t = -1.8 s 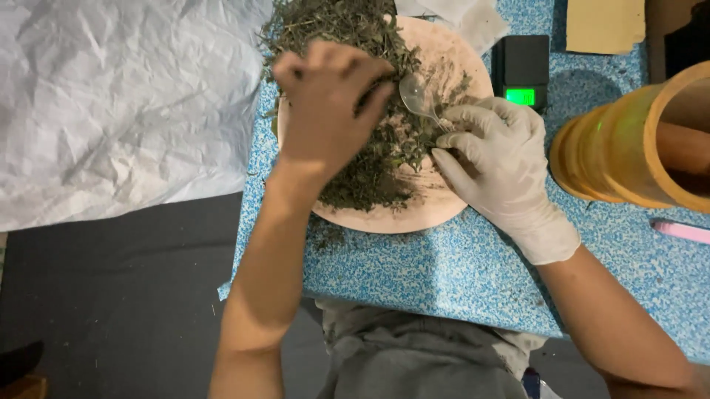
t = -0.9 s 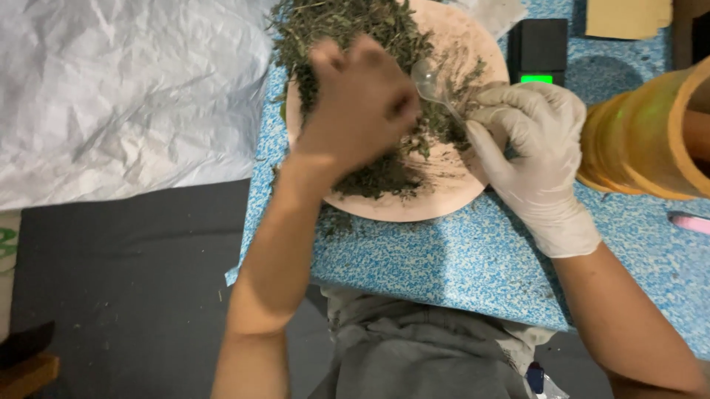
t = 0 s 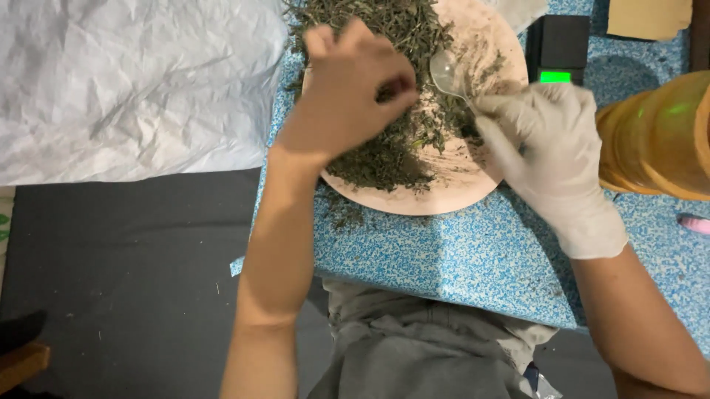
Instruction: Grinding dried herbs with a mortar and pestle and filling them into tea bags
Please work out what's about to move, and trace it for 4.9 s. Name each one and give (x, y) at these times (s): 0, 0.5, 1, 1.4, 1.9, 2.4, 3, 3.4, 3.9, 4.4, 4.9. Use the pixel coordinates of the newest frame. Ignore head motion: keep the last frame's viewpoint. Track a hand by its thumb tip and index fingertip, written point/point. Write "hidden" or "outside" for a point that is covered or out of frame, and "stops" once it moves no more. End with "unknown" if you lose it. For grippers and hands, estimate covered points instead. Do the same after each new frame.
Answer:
left hand: (419, 91)/(411, 88) (435, 128)/(434, 120) (433, 105)/(430, 96) (457, 128)/(470, 105) (448, 131)/(450, 115) (462, 132)/(466, 111) (407, 49)/(410, 13) (474, 126)/(468, 120) (419, 48)/(426, 26) (448, 124)/(447, 118) (456, 124)/(445, 122)
right hand: (476, 120)/(483, 101) (457, 133)/(471, 119) (454, 125)/(469, 128) (476, 111)/(488, 96) (498, 109)/(506, 109) (483, 119)/(493, 123) (439, 142)/(470, 142) (474, 120)/(485, 114) (493, 112)/(503, 101) (488, 120)/(506, 114) (507, 105)/(519, 102)

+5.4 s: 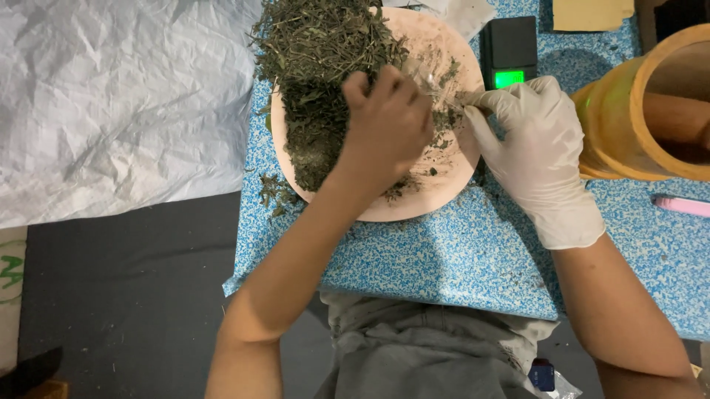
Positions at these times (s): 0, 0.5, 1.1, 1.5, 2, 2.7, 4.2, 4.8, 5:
handful of dried herbs: hidden hidden hidden hidden hidden hidden (412, 133) (423, 147) (421, 154)
left hand: (420, 113)/(418, 112) (313, 32)/(317, 30) (313, 31)/(306, 0) (325, 33)/(316, 1) (322, 34)/(311, 1) (321, 34)/(316, 3) (309, 31)/(297, 1) (311, 31)/(302, 8) (310, 32)/(302, 5)
right hand: (468, 105)/(477, 100) (462, 104)/(471, 96) (391, 149)/(381, 137) (352, 150)/(348, 139) (362, 185)/(365, 174) (364, 114)/(375, 120) (373, 155)/(406, 105) (429, 142)/(420, 120) (405, 178)/(403, 122)

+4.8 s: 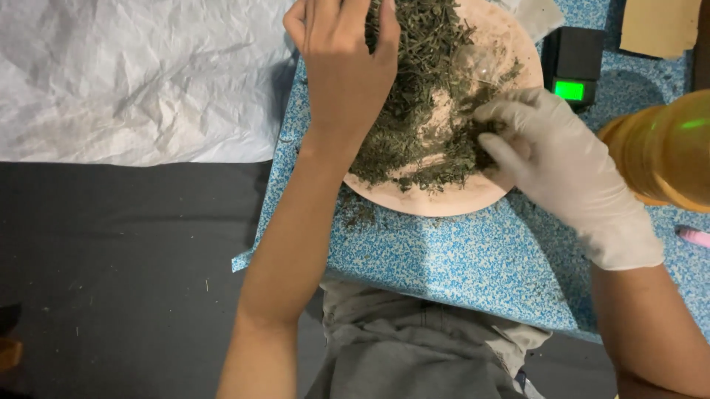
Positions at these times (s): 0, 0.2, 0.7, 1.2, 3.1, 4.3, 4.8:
wooden mortar: (663, 152) (663, 152) (663, 152) (663, 152) (663, 152) outside outside
handful of dried herbs: (475, 146) (468, 154) (445, 168) (461, 167) hidden outside outside
left hand: (384, 4)/outside (385, 4)/outside (385, 4)/outside (388, 6)/outside outside (702, 224)/outside outside
right hand: (483, 142)/(477, 118) (448, 176)/(454, 118) (411, 183)/(453, 139) (447, 193)/(448, 135) unknown

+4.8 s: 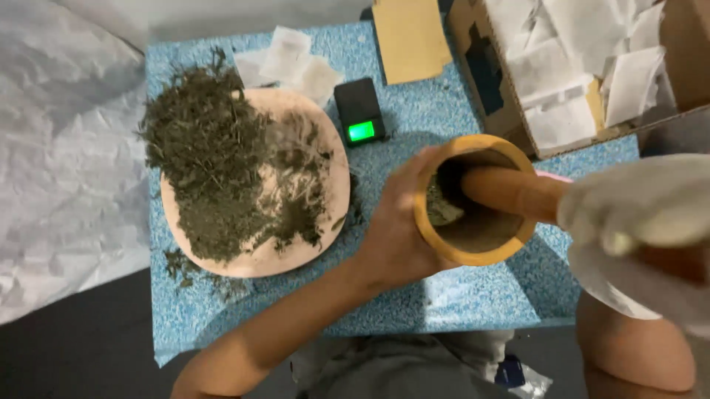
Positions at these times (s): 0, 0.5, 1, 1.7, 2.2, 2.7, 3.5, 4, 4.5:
wooden mortar: (475, 199) (445, 213) (448, 206) (450, 180) (461, 190) (453, 175) (465, 156) (447, 174) (448, 181)
wooden pestle: (549, 201) (466, 225) (476, 218) (474, 215) (474, 244) (445, 222) (468, 209) (498, 181) (459, 168)
handful of dried herbs: (443, 206) (400, 238) (408, 224) (401, 194) (402, 194) (402, 193) (403, 201) (403, 206) (405, 206)
left hand: (498, 239)/(476, 145) (457, 266)/(407, 169) (449, 269)/(388, 176) (444, 246)/(375, 163) (444, 267)/(399, 199) (443, 254)/(375, 179) (449, 233)/(389, 159) (453, 245)/(381, 153) (450, 242)/(381, 161)
right hand: (574, 250)/(602, 244) (502, 214)/(509, 243) (503, 230)/(517, 253) (506, 265)/(519, 242) (531, 322)/(495, 294) (440, 282)/(460, 268) (495, 252)/(464, 218) (495, 195)/(558, 173) (516, 138)/(519, 131)

